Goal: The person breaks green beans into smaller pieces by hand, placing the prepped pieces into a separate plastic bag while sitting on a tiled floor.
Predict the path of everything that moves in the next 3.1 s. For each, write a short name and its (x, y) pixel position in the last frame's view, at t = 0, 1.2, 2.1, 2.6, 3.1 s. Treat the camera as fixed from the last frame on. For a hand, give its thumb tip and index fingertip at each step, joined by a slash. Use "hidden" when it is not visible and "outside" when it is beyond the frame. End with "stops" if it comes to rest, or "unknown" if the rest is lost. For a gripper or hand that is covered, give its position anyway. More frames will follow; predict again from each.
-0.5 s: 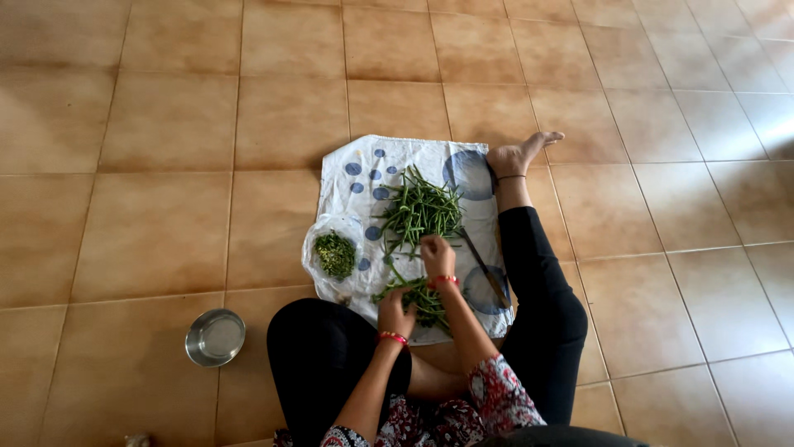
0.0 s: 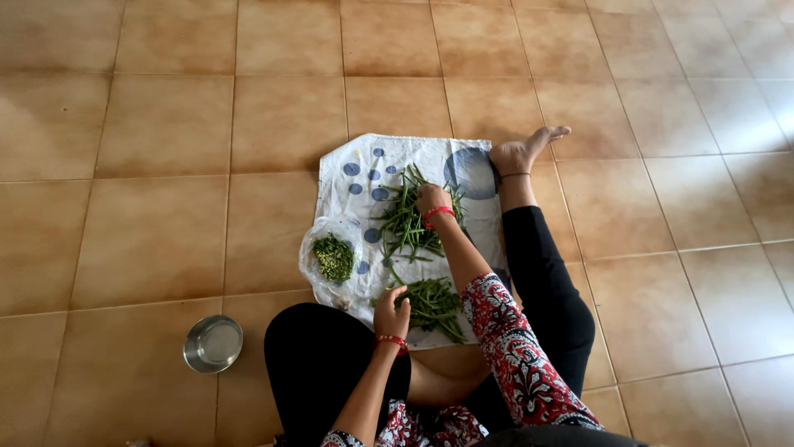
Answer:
long green bean: hidden (401, 299) (393, 300) (406, 291) (401, 282)
left hand: (406, 298)/(403, 287) (406, 310)/(409, 302) (410, 315)/(409, 307) stops
right hand: (420, 194)/(418, 193) (428, 324)/(427, 318) (422, 325)/(426, 323) (424, 322)/(426, 321) (417, 317)/(419, 313)

